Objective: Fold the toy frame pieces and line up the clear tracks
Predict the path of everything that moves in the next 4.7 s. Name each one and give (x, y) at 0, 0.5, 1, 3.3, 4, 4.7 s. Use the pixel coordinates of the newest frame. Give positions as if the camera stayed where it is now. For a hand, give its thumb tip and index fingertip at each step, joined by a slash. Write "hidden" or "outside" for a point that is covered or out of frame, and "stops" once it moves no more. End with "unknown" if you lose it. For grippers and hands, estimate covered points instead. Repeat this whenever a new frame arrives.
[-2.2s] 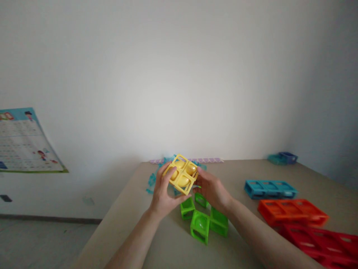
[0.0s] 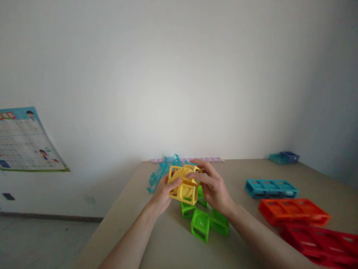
yellow folding cube frame: (183, 184) (178, 178) (180, 176) (262, 165) stops
green folding cube frame: (204, 217) (204, 217) (204, 217) (204, 217) (204, 211) (196, 208)
left hand: (181, 179)/(183, 173) (178, 177)/(174, 169) (180, 179)/(177, 168) (181, 183)/(185, 181) (192, 199)/(195, 193) (191, 194)/(194, 198)
right hand: (199, 178)/(185, 177) (189, 180)/(188, 166) (192, 175)/(191, 164) (286, 215)/(272, 201) (226, 227)/(221, 199) (200, 211)/(199, 203)

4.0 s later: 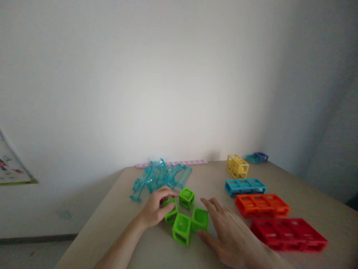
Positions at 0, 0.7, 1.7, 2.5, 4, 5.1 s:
green folding cube frame: (186, 215) (179, 213) (180, 202) (179, 208) (170, 209) (173, 210)
left hand: (175, 204)/(179, 198) (175, 199)/(178, 203) (171, 189)/(169, 198) (174, 196)/(175, 204) (168, 185)/(170, 191) (171, 189)/(172, 198)
right hand: (206, 228)/(202, 201) (182, 215)/(182, 207) (193, 205)/(188, 189) (196, 190)/(195, 184) (186, 196)/(184, 195) (196, 179)/(187, 191)

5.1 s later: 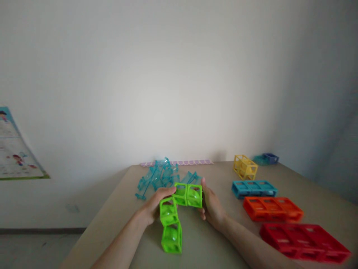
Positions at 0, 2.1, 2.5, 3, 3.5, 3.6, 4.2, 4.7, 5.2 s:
green folding cube frame: (178, 209) (177, 199) (177, 200) (179, 192) (183, 193) (183, 193) (181, 196) (177, 192) (182, 202)
left hand: (175, 187)/(176, 197) (175, 192)/(176, 189) (174, 196)/(175, 190) (169, 191)/(174, 184) (179, 202)/(182, 192) (179, 204)/(181, 190) (176, 212)/(178, 183) (164, 204)/(170, 179) (172, 218)/(182, 189)
right hand: (201, 178)/(191, 190) (188, 203)/(184, 188) (186, 215)/(178, 201) (190, 198)/(187, 192) (191, 194)/(190, 183) (191, 196)/(189, 182) (190, 210)/(187, 179) (190, 206)/(193, 180) (197, 206)/(190, 191)

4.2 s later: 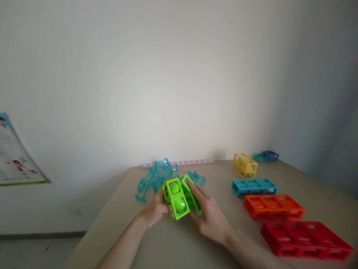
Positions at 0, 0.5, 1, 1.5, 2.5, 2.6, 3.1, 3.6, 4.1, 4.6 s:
green folding cube frame: (181, 197) (176, 193) (181, 203) (184, 205) (179, 195) (181, 194) (184, 196) (184, 202) (200, 180) (221, 168)
left hand: (176, 213)/(177, 184) (164, 205)/(169, 179) (171, 219)/(182, 190) (172, 207)/(179, 185) (173, 194)/(172, 178) (177, 196)/(173, 180) (181, 202)/(172, 184) (183, 205)/(175, 186) (177, 192)/(173, 184) (177, 190)/(176, 188)
right hand: (190, 210)/(186, 179) (190, 206)/(192, 181) (196, 206)/(189, 192) (200, 201)/(190, 190) (188, 202)/(187, 186) (191, 198)/(189, 185) (188, 202)/(189, 186) (191, 202)/(193, 182) (204, 172)/(208, 159) (215, 156)/(218, 155)

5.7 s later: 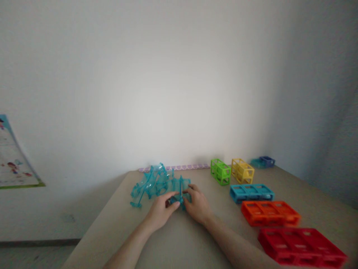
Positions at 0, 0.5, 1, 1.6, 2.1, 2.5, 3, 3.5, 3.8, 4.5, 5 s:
straight clear blue track: (186, 189) (186, 186) (185, 182) (182, 185) (181, 196) (180, 205) (178, 207) (180, 198) (182, 196) (166, 190) (169, 189)
wavy clear blue track: (177, 189) (177, 187) (175, 185) (171, 195) (169, 204) (170, 205) (172, 197) (168, 195) (166, 201) stops
left hand: (179, 202)/(179, 193) (179, 199)/(179, 195) (178, 204)/(172, 199) (174, 199)/(170, 186) (171, 188)/(171, 190) (168, 186)/(168, 188) (171, 188)/(169, 197) (167, 185)/(170, 195) (167, 186)/(165, 188) (154, 179)/(155, 181) (156, 180)/(154, 175)
right hand: (185, 197)/(183, 193) (185, 196)/(183, 190) (186, 190)/(192, 177) (183, 193)/(187, 178) (180, 194)/(181, 183) (181, 199)/(184, 199) (178, 201)/(180, 202) (180, 192)/(183, 197) (182, 191)/(186, 194) (175, 205)/(172, 197) (177, 201)/(175, 191)

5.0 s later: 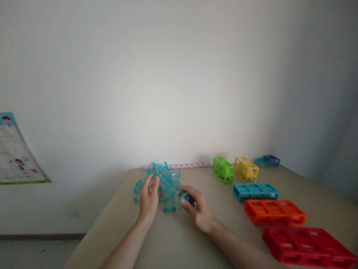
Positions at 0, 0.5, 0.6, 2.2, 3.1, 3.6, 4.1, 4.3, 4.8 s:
straight clear blue track: (172, 186) (205, 177) (205, 176) (207, 179) (207, 179) (207, 179) (207, 179) (207, 179) (208, 176)
wavy clear blue track: (169, 200) (169, 200) (169, 200) (182, 185) (183, 175) (178, 179) (176, 180) (176, 181) (180, 185)
wavy clear blue track: hidden (151, 176) (151, 176) (151, 177) (159, 167) (168, 176) (169, 177) (169, 177) (172, 180)
left hand: (159, 178)/(157, 173) (166, 184)/(165, 181) (166, 185)/(165, 182) (151, 182)/(149, 181) (159, 179)/(154, 172) (176, 189)/(172, 192) (176, 190)/(174, 192) (174, 188)/(171, 191) (177, 191)/(173, 194)
right hand: (181, 198)/(178, 189) (206, 184)/(207, 180) (206, 184)/(208, 181) (189, 191)/(186, 196) (189, 185)/(188, 191) (186, 187)/(185, 193) (184, 189)/(183, 196) (189, 186)/(186, 190) (211, 191)/(204, 187)

